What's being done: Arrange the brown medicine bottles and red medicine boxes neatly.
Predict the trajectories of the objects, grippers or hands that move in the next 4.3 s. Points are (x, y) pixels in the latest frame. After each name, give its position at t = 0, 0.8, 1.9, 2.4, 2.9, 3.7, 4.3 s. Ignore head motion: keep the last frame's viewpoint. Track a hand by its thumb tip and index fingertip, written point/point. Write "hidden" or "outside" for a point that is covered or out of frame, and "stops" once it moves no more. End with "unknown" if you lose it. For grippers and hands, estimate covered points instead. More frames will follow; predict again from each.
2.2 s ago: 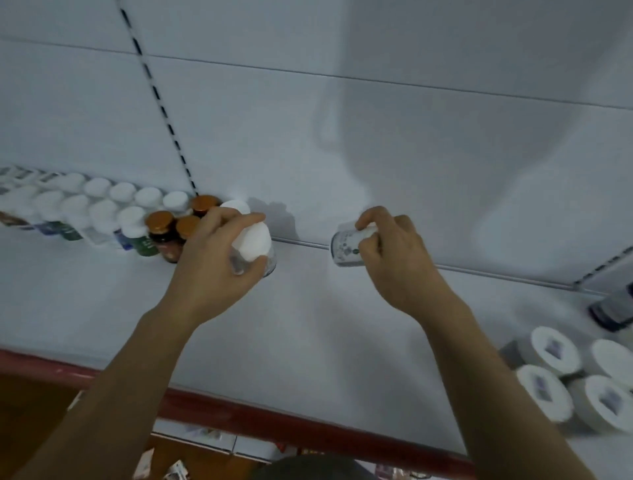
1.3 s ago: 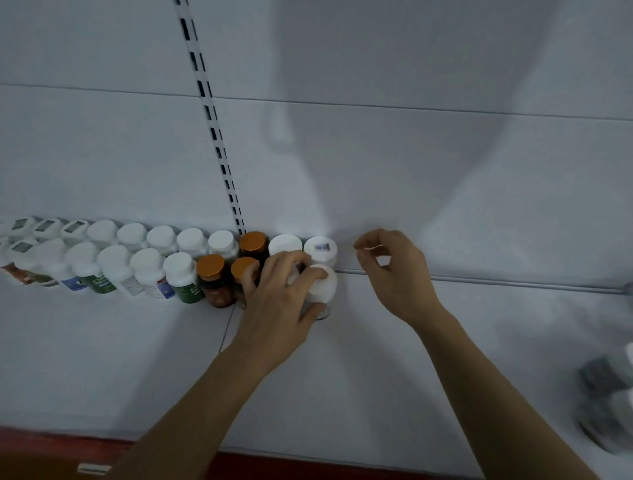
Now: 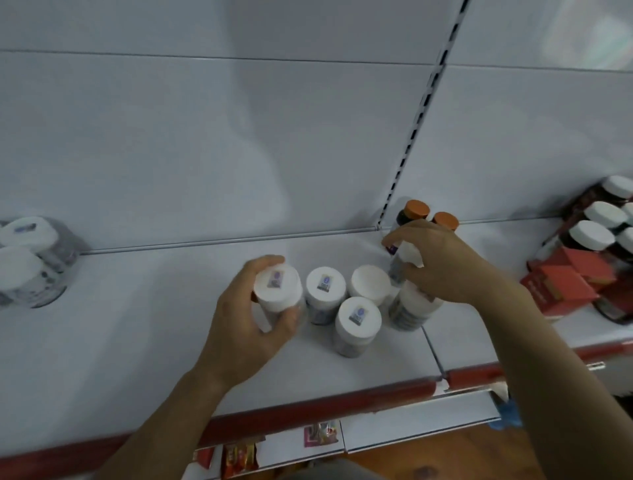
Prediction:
white medicine jar: (278, 294) (15, 289) (65, 272) (62, 267) stops
white medicine jar: (405, 261) (108, 240) (76, 232) stops
white medicine jar: (324, 294) (324, 294) (324, 294) (324, 294) (324, 294) (69, 295) (100, 263)
white medicine jar: (412, 307) hidden hidden hidden (411, 296) (160, 237) (115, 228)
left hand: (298, 309)/(284, 264) (30, 301)/outside (51, 290)/(41, 261) (189, 299)/(195, 269) (331, 318)/(333, 274) (82, 304)/(45, 276) (94, 277)/(88, 250)
right hand: (401, 267)/(382, 241) (95, 246)/(103, 228) (153, 237)/(139, 227) (310, 247)/(300, 235) (406, 310)/(398, 270) (141, 252)/(155, 222) (171, 244)/(159, 217)

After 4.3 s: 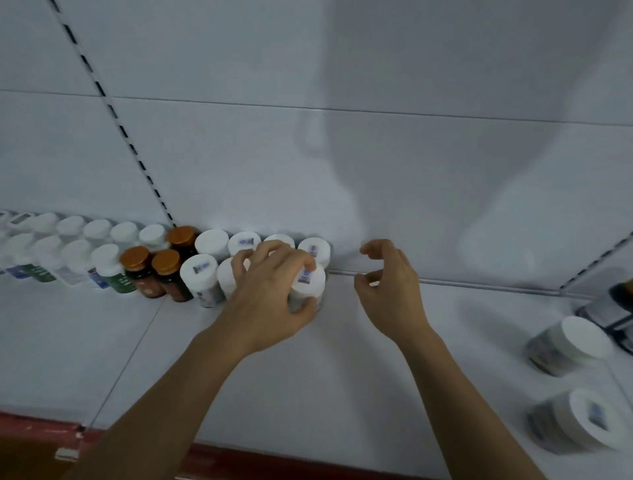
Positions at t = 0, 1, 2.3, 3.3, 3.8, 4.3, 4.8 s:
white medicine jar: (577, 422) (578, 423) (331, 292) (345, 292) stops
white medicine jar: (569, 345) (597, 355) (345, 255) stops
dark bottle with orange cap: (608, 307) (608, 307) (608, 307) (608, 307) (608, 307) (619, 307) (595, 314)
left hand: (312, 301)/(312, 275) (617, 478)/(615, 419) (344, 308)/(335, 279) (275, 281)/(273, 262) (492, 311)/(499, 297) outside outside
right hand: (361, 277)/(362, 251) (598, 362)/(610, 333) (351, 321)/(355, 279) (373, 329)/(394, 281) (629, 368)/outside outside outside

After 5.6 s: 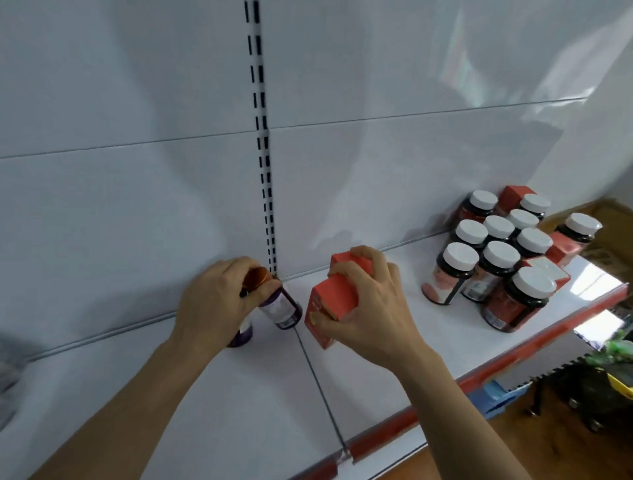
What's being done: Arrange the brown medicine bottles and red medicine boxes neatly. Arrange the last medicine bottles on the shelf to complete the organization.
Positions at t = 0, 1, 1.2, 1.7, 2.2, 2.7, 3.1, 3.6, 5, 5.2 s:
dark bottle with orange cap: (240, 327) outside outside outside (7, 387) outside stops
dark bottle with orange cap: (275, 300) (13, 348) (5, 338) stops
red medicine box: (329, 308) (264, 324) (264, 324) (264, 324) (264, 324) (264, 324) (278, 306) (87, 377) (70, 369) (63, 374)
red medicine box: (348, 266) (268, 288) (268, 288) (268, 288) (268, 288) (268, 288) (306, 279) (168, 308) (56, 320) (56, 320)
left hand: (276, 282)/(259, 276) outside outside outside outside (82, 329)/(110, 309) (297, 321)/(262, 290) (87, 383)/(63, 364) outside outside
right hand: (311, 318)/(329, 272) (13, 371)/(2, 328) (13, 384)/(43, 316) outside/(4, 370) outside/(45, 341) (272, 283)/(267, 257) (309, 305)/(307, 269) (177, 309)/(187, 283) (68, 397)/(55, 356) (126, 388)/(129, 348)

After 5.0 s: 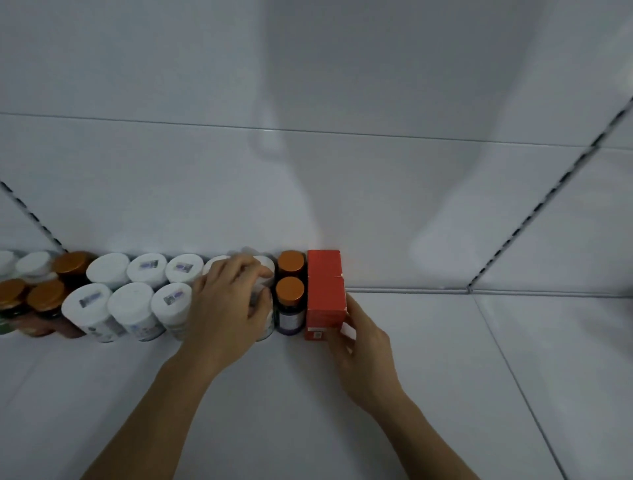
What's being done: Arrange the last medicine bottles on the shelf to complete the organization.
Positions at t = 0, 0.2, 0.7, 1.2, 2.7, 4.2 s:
red medicine box: hidden hidden hidden outside (395, 292) (359, 277)
red medicine box: hidden hidden hidden outside (371, 318) (366, 317)
left hand: (263, 292)/(267, 282) (277, 257)/(281, 250) outside outside (368, 312)/(345, 279) (339, 297)/(337, 271)
right hand: (329, 329)/(327, 294) (369, 341)/(366, 308) outside outside (391, 317)/(393, 267) (369, 279)/(358, 265)

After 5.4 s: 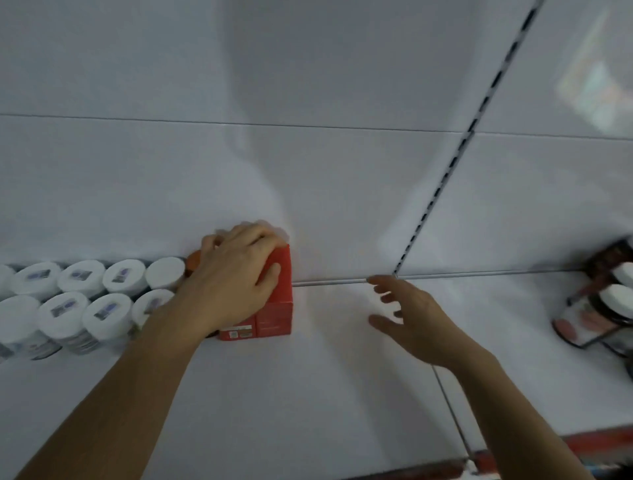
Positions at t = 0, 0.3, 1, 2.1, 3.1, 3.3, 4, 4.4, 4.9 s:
red medicine box: hidden outside outside (533, 251) (309, 258) stops
brown bottle with white cap: (593, 317) (593, 317) (593, 317) (429, 306) (311, 327) (350, 300) (314, 301) (318, 297) (318, 297)
left hand: (278, 261)/(286, 243) (429, 265)/(431, 246) outside/(621, 249) (460, 298)/(428, 280) (331, 317)/(308, 288) (371, 298)/(348, 268) (281, 281)/(285, 263) (418, 240)/(419, 232) (592, 296)/(603, 253)
right hand: (369, 316)/(367, 279) (541, 292)/(543, 261) outside (541, 233)/(544, 216) (345, 302)/(356, 248) (336, 334)/(342, 274) (314, 337)/(316, 283) (499, 271)/(494, 247) outside

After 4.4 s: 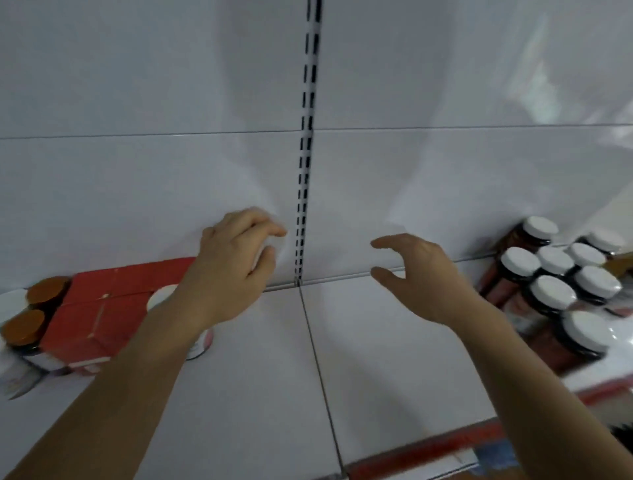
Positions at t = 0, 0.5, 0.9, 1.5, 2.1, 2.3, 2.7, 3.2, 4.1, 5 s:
brown bottle with white cap: (509, 274) (509, 274) (482, 266) (259, 351) (211, 338) (226, 315) (230, 316) (232, 312) stops
brown bottle with white cap: (539, 304) (542, 308) (558, 288) (295, 275) (221, 269) stops
left hand: (271, 247)/(284, 237) (479, 283)/(487, 239) (499, 291)/(479, 247) (289, 364)/(243, 321) (234, 369)/(194, 307) (146, 353)/(133, 334) outside (160, 365)/(154, 360) outside outside
right hand: (373, 270)/(372, 244) (550, 297)/(565, 284) (568, 277)/(584, 260) (298, 271)/(294, 250) (199, 377)/(193, 303) (207, 337)/(222, 278) (204, 345)/(230, 278) (195, 351)/(236, 271) outside outside

